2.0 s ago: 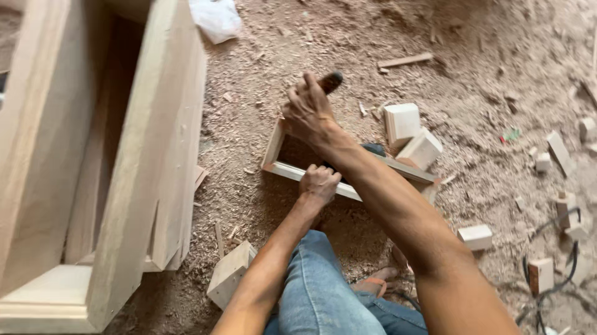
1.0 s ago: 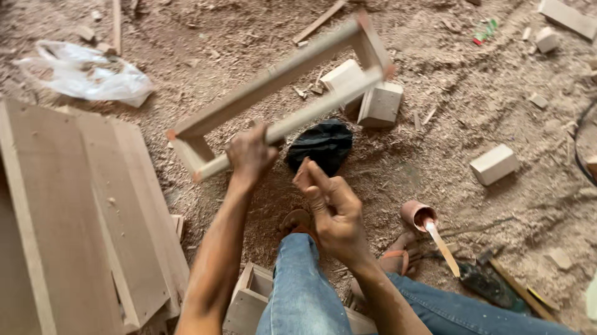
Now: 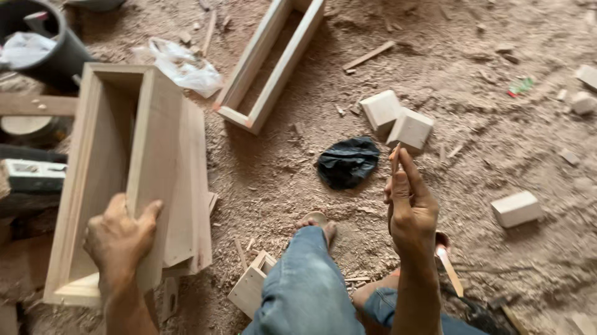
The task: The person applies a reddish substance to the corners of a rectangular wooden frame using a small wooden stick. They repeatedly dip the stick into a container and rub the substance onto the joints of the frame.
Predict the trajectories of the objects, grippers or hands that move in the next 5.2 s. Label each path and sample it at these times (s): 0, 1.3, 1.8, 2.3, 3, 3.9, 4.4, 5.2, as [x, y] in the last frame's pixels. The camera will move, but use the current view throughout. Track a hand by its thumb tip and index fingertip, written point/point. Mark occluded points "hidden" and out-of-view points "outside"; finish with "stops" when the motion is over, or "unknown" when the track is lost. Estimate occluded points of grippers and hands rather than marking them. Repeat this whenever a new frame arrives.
rectangular wooden frame: [112, 181] [333, 183] [329, 153] [327, 154] [326, 157] [332, 159] [333, 165] [354, 160]
putty knife with dark handle: [395, 177] [448, 205] [438, 215] [430, 218] [435, 212] [446, 173] [439, 173] [300, 162]
left hand: [158, 208]/[136, 212] [353, 198]/[358, 196] [357, 164]/[358, 166] [353, 162]/[350, 172] [352, 165]/[353, 171] [356, 166]/[355, 173] [354, 172]/[355, 178] [333, 168]/[354, 160]
right hand: [398, 177]/[399, 154] [445, 195]/[449, 190] [432, 205]/[439, 200] [416, 209]/[419, 202] [426, 202]/[422, 196] [442, 163]/[433, 162] [436, 164]/[432, 169] [292, 168]/[293, 153]

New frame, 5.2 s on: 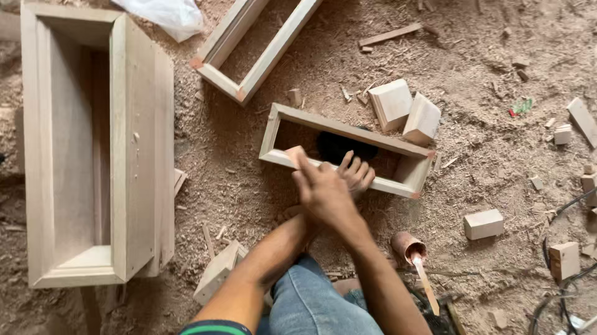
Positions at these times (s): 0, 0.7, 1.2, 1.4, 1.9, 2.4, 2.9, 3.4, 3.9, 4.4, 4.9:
putty knife with dark handle: [306, 167] [274, 168] [279, 164] [301, 131] [281, 121] [305, 111] [294, 102] [285, 98] [287, 100] [345, 149] [413, 203]
left hand: [329, 163]/[352, 156] [347, 185]/[370, 169] [353, 196]/[365, 165] [336, 159]/[333, 154] [330, 163]/[330, 166] [330, 169]/[329, 175] [332, 168]/[328, 171] [331, 168]/[330, 171] [328, 166]/[327, 174] [337, 188]/[338, 168] [354, 129]/[355, 138]
right hand: [297, 175]/[297, 154] [271, 180]/[274, 157] [273, 172]/[268, 161] [299, 135]/[294, 119] [275, 124]/[272, 113] [284, 119]/[285, 110] [275, 109]/[274, 107] [280, 114]/[289, 107] [282, 105]/[289, 104] [340, 150]/[340, 131] [415, 202]/[419, 182]

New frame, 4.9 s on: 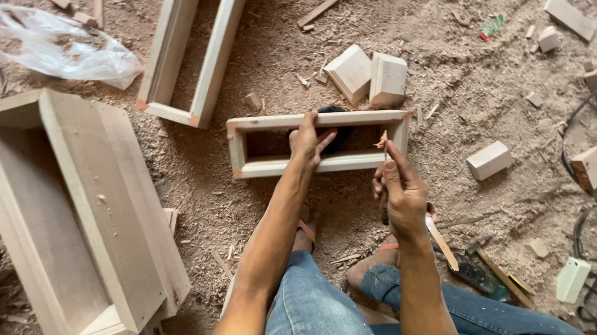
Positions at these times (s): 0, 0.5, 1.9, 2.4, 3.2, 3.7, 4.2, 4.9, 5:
rectangular wooden frame: [317, 144] [327, 156] [323, 140] [323, 140] [320, 145] [319, 145] [320, 144] [321, 145] [320, 150]
putty knife with dark handle: [386, 167] [443, 175] [260, 200] [265, 197] [331, 176] [310, 177] [251, 171] [239, 170] [239, 169]
left hand: [316, 112]/[322, 120] [326, 184]/[336, 170] [316, 156]/[315, 162] [317, 161]/[318, 167] [232, 146]/[230, 141] [249, 117]/[251, 125] [254, 171]/[227, 150] [238, 164]/[236, 152] [251, 168]/[240, 150]
right hand: [388, 166]/[387, 144] [453, 172]/[449, 151] [252, 203]/[249, 186] [259, 210]/[261, 207] [328, 168]/[318, 149] [305, 171]/[299, 151] [238, 162]/[242, 142] [230, 166]/[241, 157] [231, 165]/[242, 159]

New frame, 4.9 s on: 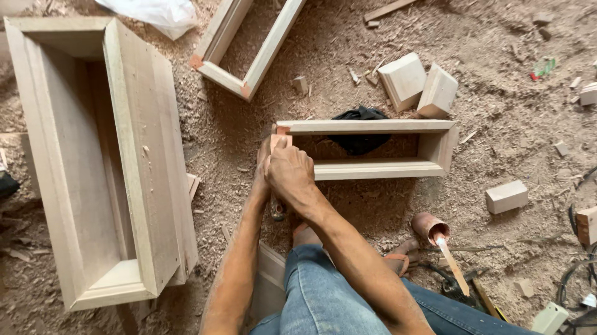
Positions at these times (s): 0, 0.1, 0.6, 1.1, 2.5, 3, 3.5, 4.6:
rectangular wooden frame: [364, 149] [362, 154] [371, 141] [392, 143] [383, 135] [386, 136] [381, 134] [381, 136]
putty knife with dark handle: [281, 156] [281, 155] [290, 151] [491, 193] [470, 186] [451, 203] [504, 169] [489, 133]
left hand: [278, 149]/[275, 135] [289, 156]/[281, 135] [299, 157]/[287, 138] [409, 175]/[422, 135] [401, 174]/[438, 125] stops
right hand: [273, 151]/[284, 144] [275, 149]/[284, 145] [276, 149]/[285, 150] [498, 181]/[491, 170] [465, 176]/[465, 167] [447, 191]/[444, 190] [484, 156]/[497, 173] [486, 127]/[483, 121]

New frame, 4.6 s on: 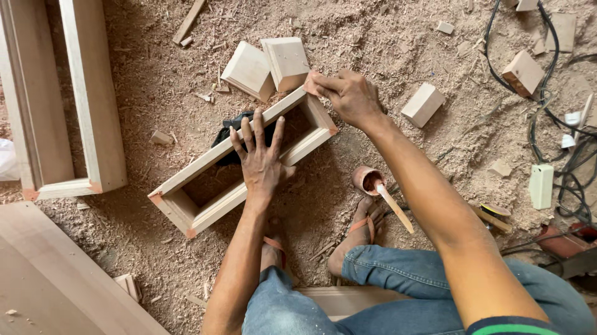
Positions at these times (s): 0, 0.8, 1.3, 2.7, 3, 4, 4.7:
rectangular wooden frame: [244, 160] [244, 163] [246, 164] [248, 168] [249, 170] [252, 161] [212, 189]
putty knife with dark handle: [330, 89] [334, 89] [336, 86] [338, 90] [331, 93] [349, 187] [363, 182]
left hand: [293, 172]/[280, 118] [294, 174]/[280, 122] [292, 169]/[281, 119] [298, 171]/[282, 122] [292, 170]/[281, 125] [269, 183]/[263, 136] [163, 201]/[186, 170]
right hand: [322, 87]/[317, 82] [318, 86]/[316, 91] [314, 88]/[321, 97] [329, 86]/[325, 92] [321, 92]/[319, 100] [344, 175]/[340, 157] [364, 177]/[365, 154]

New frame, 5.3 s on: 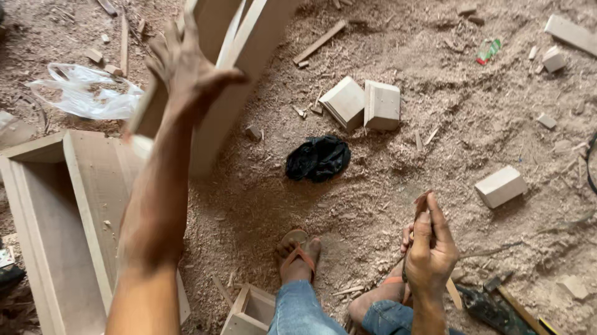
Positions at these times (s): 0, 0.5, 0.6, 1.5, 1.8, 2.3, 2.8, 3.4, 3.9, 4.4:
rectangular wooden frame: [213, 61] [182, 49] [176, 51] [182, 78] stops
rectangular wooden frame: [65, 237] [65, 237] [65, 237] [224, 239] [317, 194] [311, 171] [317, 170] [316, 167] [316, 173] [317, 173]
putty knife with dark handle: [419, 221] [404, 217] [403, 216] [400, 220] [432, 229] [407, 210] [422, 218] [425, 201] [429, 165] [426, 152]
left hand: [241, 82]/[178, 17] [184, 69]/[187, 58] [179, 70]/[178, 55] [241, 273]/[237, 253] [311, 213]/[316, 206] [330, 181]/[326, 186] [330, 185]/[333, 183] [336, 186]/[331, 182] [330, 180]/[331, 185] [331, 181]/[334, 183]
right hand: [421, 220]/[429, 198] [407, 213]/[409, 192] [405, 214]/[408, 192] [405, 215]/[411, 190] [430, 228]/[438, 206] [402, 205]/[406, 189] [414, 211]/[421, 199] [413, 194]/[410, 188] [419, 158]/[416, 149] [415, 150]/[406, 144]

